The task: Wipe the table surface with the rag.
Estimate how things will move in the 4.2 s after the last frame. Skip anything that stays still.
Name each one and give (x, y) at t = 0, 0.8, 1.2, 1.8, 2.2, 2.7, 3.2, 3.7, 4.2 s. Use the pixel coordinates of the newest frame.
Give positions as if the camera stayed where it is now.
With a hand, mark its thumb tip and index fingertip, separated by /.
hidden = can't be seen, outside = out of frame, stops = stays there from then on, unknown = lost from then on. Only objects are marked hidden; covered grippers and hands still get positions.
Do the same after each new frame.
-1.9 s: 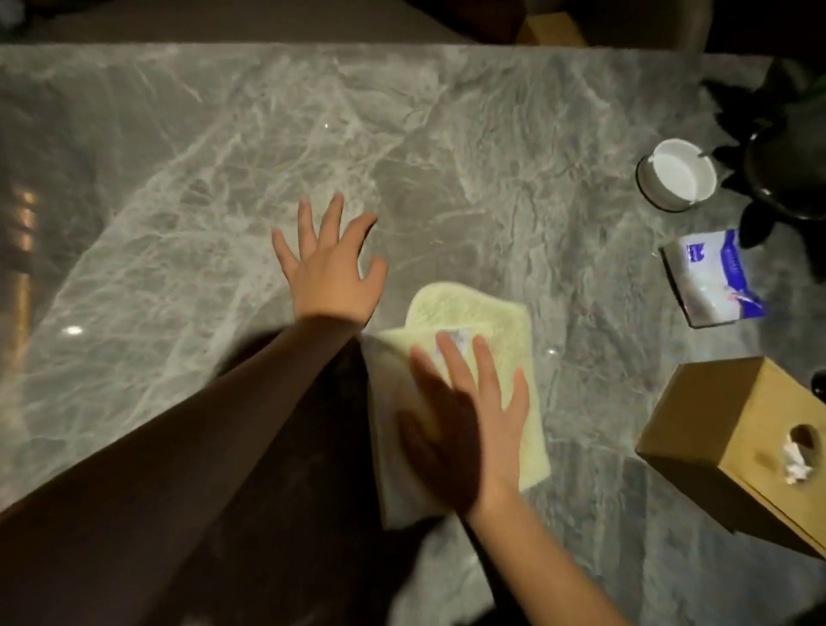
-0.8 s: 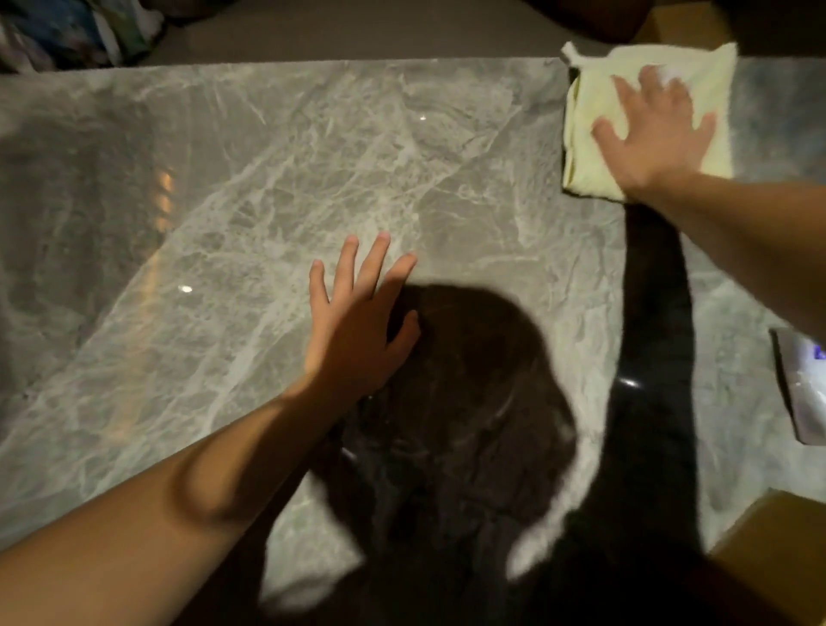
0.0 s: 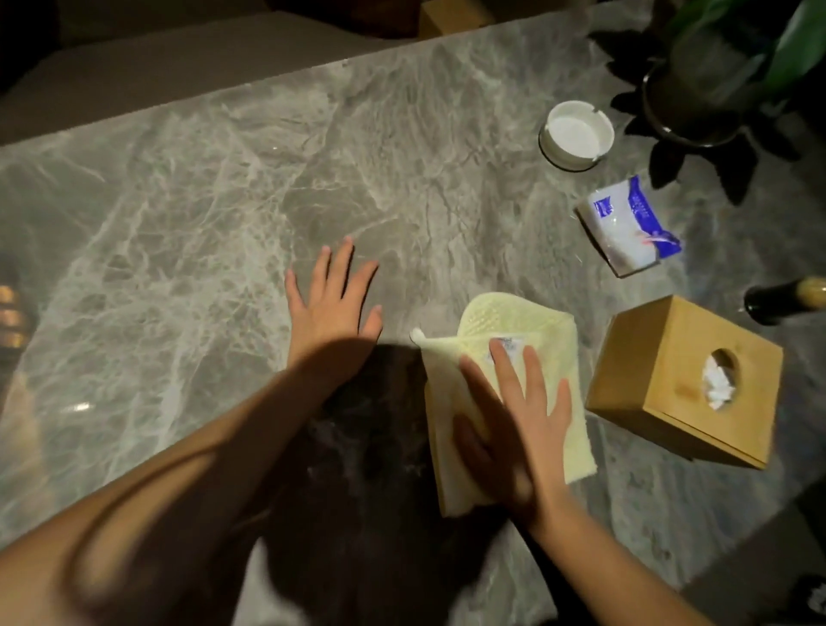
pale yellow rag: (506, 400) (454, 109) (468, 204) (266, 527) (100, 392) (24, 206) (52, 536) (1, 620) outside
left hand: (375, 311)/(372, 265) (380, 306)/(370, 260) (365, 300)/(349, 249) outside outside outside outside outside outside
right hand: (456, 417)/(467, 359) (416, 95)/(430, 75) (427, 219)/(432, 181) (204, 586)/(209, 496) (34, 438)/(47, 371) outside (26, 612)/outside outside outside

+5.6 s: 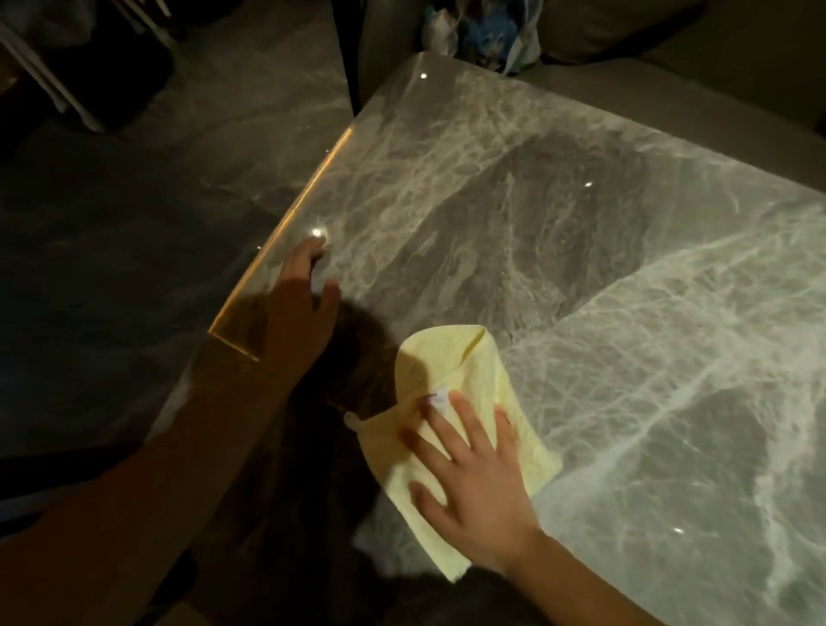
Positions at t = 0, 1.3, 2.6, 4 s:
pale yellow rag: (452, 441) (368, 288) (255, 413) outside
left hand: (335, 274)/(324, 236) (271, 303)/(264, 279) (309, 391)/(273, 347) outside
right hand: (413, 484)/(404, 433) (322, 325)/(317, 272) (511, 447)/(505, 387) outside

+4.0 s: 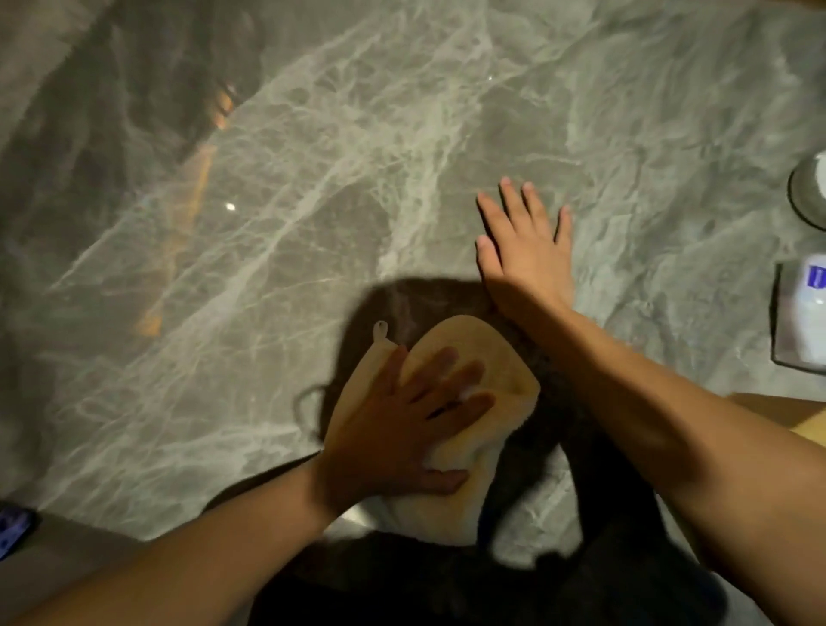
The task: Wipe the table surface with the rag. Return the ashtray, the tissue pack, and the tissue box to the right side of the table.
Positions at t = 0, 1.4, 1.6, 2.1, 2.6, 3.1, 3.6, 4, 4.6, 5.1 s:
pale yellow rag: (432, 426) (440, 323) stops
white round ashtray: (812, 190) (812, 190) (812, 190) (812, 190) (812, 190) (812, 190) outside outside outside outside
white and blue tissue pack: (803, 312) (803, 312) (803, 312) (803, 312) (803, 312) (803, 312) (803, 312) (803, 312) outside outside
left hand: (467, 467)/(486, 389) (481, 149)/(503, 0) (554, 83)/outside outside outside outside (825, 194)/(799, 197) outside (814, 280)/outside outside
right hand: (482, 236)/(484, 193) (586, 128)/outside (637, 115)/outside outside outside outside outside outside outside outside

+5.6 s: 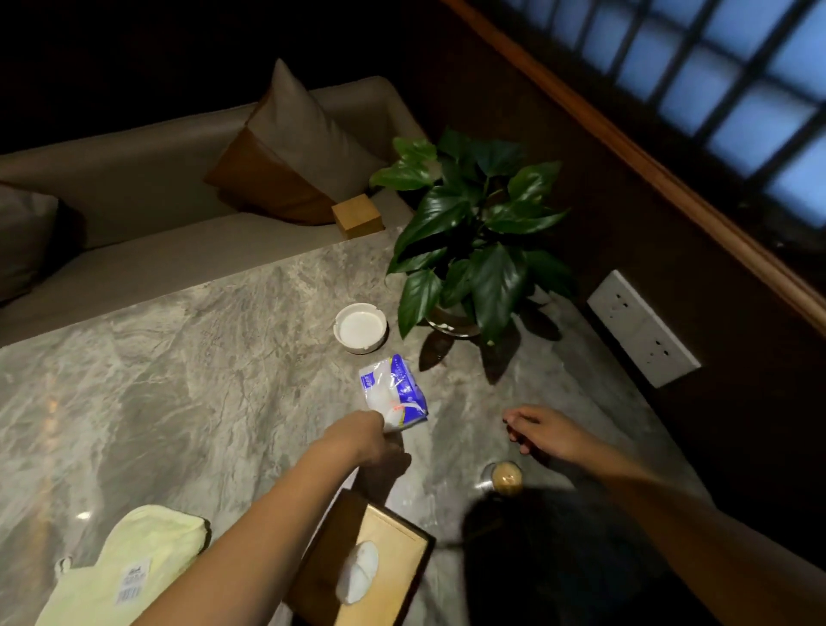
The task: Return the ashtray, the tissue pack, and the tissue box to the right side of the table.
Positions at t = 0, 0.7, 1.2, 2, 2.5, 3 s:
wooden tissue box: (361, 568) (361, 568) (361, 568) (363, 565) (407, 526) (449, 487)
small jar with wooden lid: (503, 479) (514, 460) (525, 439) stops
left hand: (404, 443)/(383, 440) (510, 452)/(508, 477) (499, 430)/(490, 441) (343, 520)/(350, 545) (399, 477)/(401, 499) (444, 436)/(438, 454)
right hand: (509, 419)/(502, 428) (519, 454)/(509, 454) (541, 411)/(548, 383) (392, 572)/(397, 589) (437, 550)/(427, 567) (476, 504)/(460, 537)

